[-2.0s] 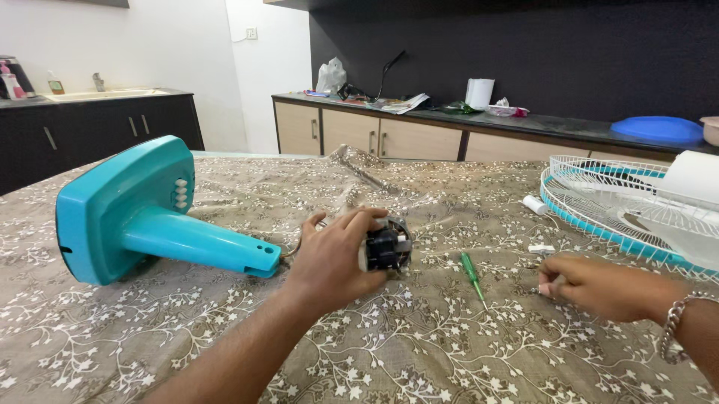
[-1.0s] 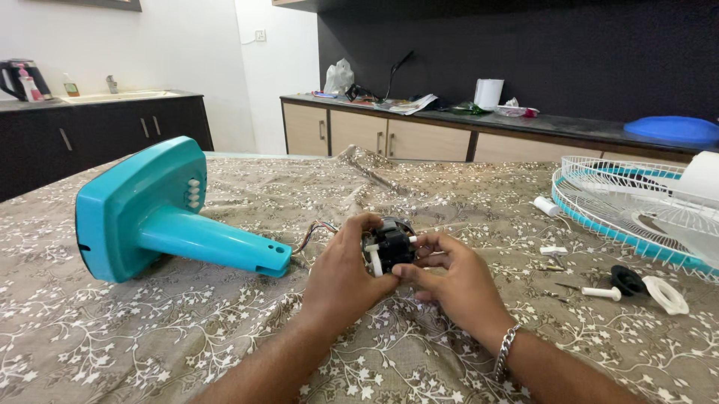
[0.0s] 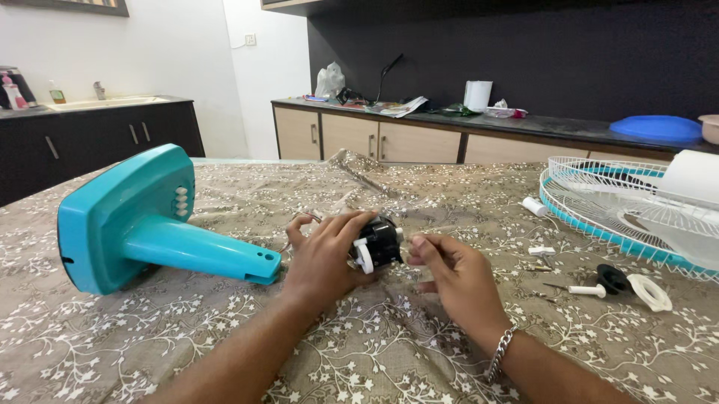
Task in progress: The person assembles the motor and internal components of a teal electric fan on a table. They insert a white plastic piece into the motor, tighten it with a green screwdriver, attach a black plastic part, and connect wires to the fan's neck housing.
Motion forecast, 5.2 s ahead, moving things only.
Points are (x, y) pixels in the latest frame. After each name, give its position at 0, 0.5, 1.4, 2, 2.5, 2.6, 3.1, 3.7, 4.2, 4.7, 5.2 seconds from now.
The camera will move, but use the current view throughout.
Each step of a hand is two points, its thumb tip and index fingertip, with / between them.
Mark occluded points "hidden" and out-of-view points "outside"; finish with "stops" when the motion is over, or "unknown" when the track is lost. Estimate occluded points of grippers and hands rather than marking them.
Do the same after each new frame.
black and silver fan motor with white bracket and wires: (377, 242) (378, 243) (379, 254) (388, 260) (390, 257) (389, 259) (389, 267) (390, 264) (389, 263) (387, 264) (374, 244)
small metal screw: (407, 248) (399, 200) hidden hidden (384, 235) (382, 241) hidden hidden hidden hidden hidden
left hand: (376, 283)/(372, 213) (381, 281)/(361, 218) (389, 280)/(368, 225) (392, 286)/(371, 228) (395, 286)/(374, 229) (395, 289)/(375, 228) (392, 288)/(370, 241) (383, 288)/(370, 241) (385, 290)/(368, 240) (385, 284)/(368, 234) (387, 275)/(352, 219)
right hand: (420, 248)/(410, 247) (411, 205)/(403, 197) (373, 241)/(376, 228) (382, 246)/(378, 237) (394, 237)/(391, 227) (392, 245)/(385, 232) (383, 249)/(382, 242) (384, 253)/(384, 239) (391, 243)/(385, 239) (377, 245)/(375, 231) (444, 238)/(469, 231)

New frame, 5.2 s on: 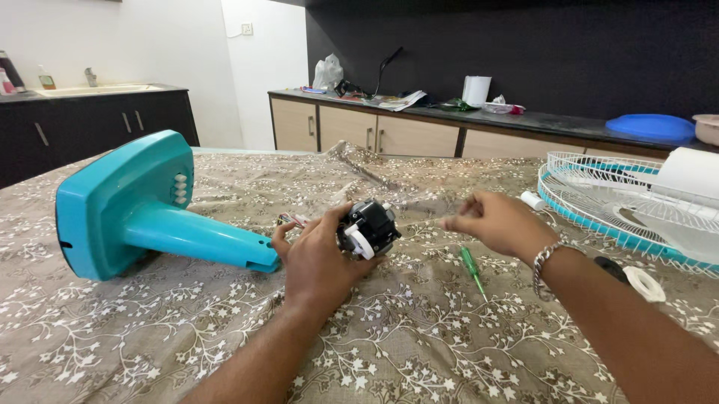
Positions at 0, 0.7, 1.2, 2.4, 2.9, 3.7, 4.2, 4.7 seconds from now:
black and silver fan motor with white bracket and wires: (370, 229) (372, 231) (364, 233) (365, 236) (365, 235) (365, 235) (363, 241) (371, 243)
green screwdriver: (472, 269) (427, 139) (385, 225) (385, 220) (386, 216) (387, 218) (368, 216) (376, 221)
right hand: (440, 224)/(464, 218) (421, 152)/(420, 148) (379, 236)/(388, 213) (372, 227)/(390, 216) (370, 224)/(395, 221) (370, 229)/(396, 227) (356, 231)/(368, 210) (377, 222)/(379, 189)

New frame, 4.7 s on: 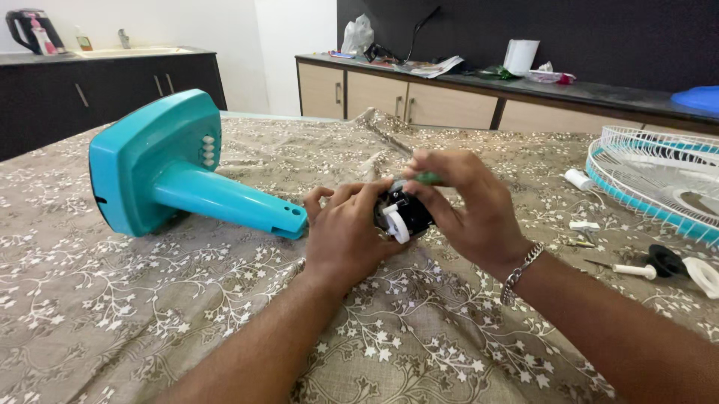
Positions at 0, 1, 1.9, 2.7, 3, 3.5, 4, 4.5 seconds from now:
green screwdriver: (424, 178) (424, 185) (410, 185) (405, 196) (405, 194) (404, 192) (406, 201) (408, 197)
right hand: (413, 190)/(419, 153) (410, 201)/(423, 162) (416, 199)/(412, 157) (402, 210)/(394, 180) (396, 213)/(390, 189) (413, 207)/(403, 177) (400, 211)/(393, 171) (400, 206)/(396, 165)

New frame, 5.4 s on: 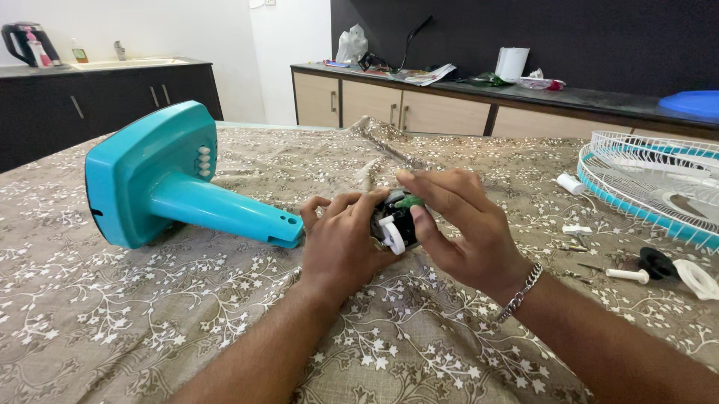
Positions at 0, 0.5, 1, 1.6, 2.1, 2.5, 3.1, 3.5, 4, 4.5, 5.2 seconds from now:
right hand: (412, 217)/(406, 182) (404, 222)/(397, 187) (397, 226)/(390, 203) (410, 220)/(397, 191) (405, 225)/(395, 194) (404, 225)/(392, 200) (403, 225)/(392, 195) (394, 232)/(398, 211) (407, 224)/(392, 194) (396, 219)/(403, 186) (394, 228)/(388, 202)

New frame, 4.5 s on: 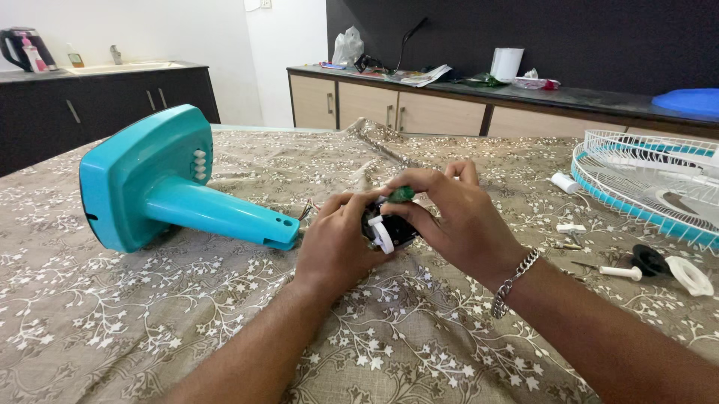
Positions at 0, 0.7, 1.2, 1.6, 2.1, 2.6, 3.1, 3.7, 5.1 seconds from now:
black and silver fan motor with white bracket and wires: (386, 227) (383, 227) (382, 224) (385, 226) (387, 227) (386, 228) (381, 222) (400, 228) (389, 242)
green screwdriver: (399, 196) (400, 208) (401, 216) (415, 223) (414, 216) (410, 217) (407, 218) (467, 170) (516, 241)
left hand: (394, 247)/(376, 192) (392, 247)/(374, 192) (392, 248)/(376, 191) (397, 247)/(378, 194) (394, 253)/(377, 194) (391, 248)/(375, 193) (390, 249)/(370, 194) (396, 262)/(385, 196) (328, 167)/(322, 168)
right hand: (392, 218)/(398, 186) (390, 228)/(383, 202) (394, 237)/(391, 206) (397, 233)/(399, 214) (393, 227)/(399, 202) (397, 224)/(393, 205) (388, 226)/(396, 205) (460, 181)/(459, 157) (411, 205)/(423, 195)

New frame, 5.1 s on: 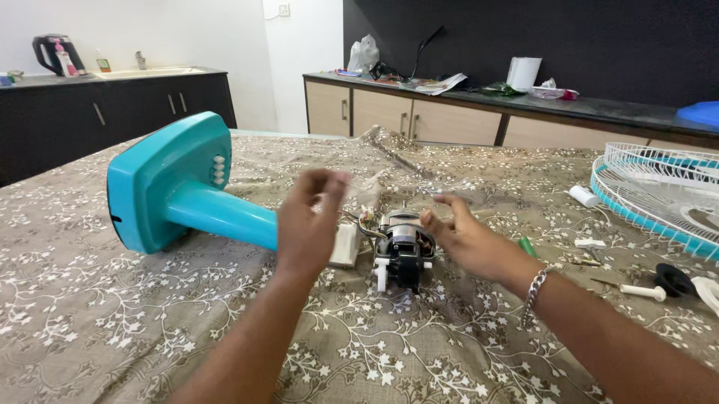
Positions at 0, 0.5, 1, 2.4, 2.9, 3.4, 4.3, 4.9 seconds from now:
black and silver fan motor with white bracket and wires: (402, 251) (397, 251) (411, 250) (472, 271) stops
teal fan base with neck: (191, 199) (195, 200) (188, 200) (225, 203) (218, 207) (214, 203) (215, 203) (227, 189)
left hand: (345, 178)/(338, 179) (256, 209)/(256, 227) (279, 219)/(291, 227) (324, 221)/(335, 222) (320, 225)/(334, 225) (314, 219)/(330, 215) (324, 219)/(336, 209) (338, 224)/(344, 219)
right hand: (425, 215)/(437, 205) (378, 237)/(400, 205) (394, 244)/(411, 205) (440, 257)/(446, 213) (382, 226)/(393, 189) (382, 222)/(369, 216) (379, 211)/(384, 214) (381, 220)/(372, 207)

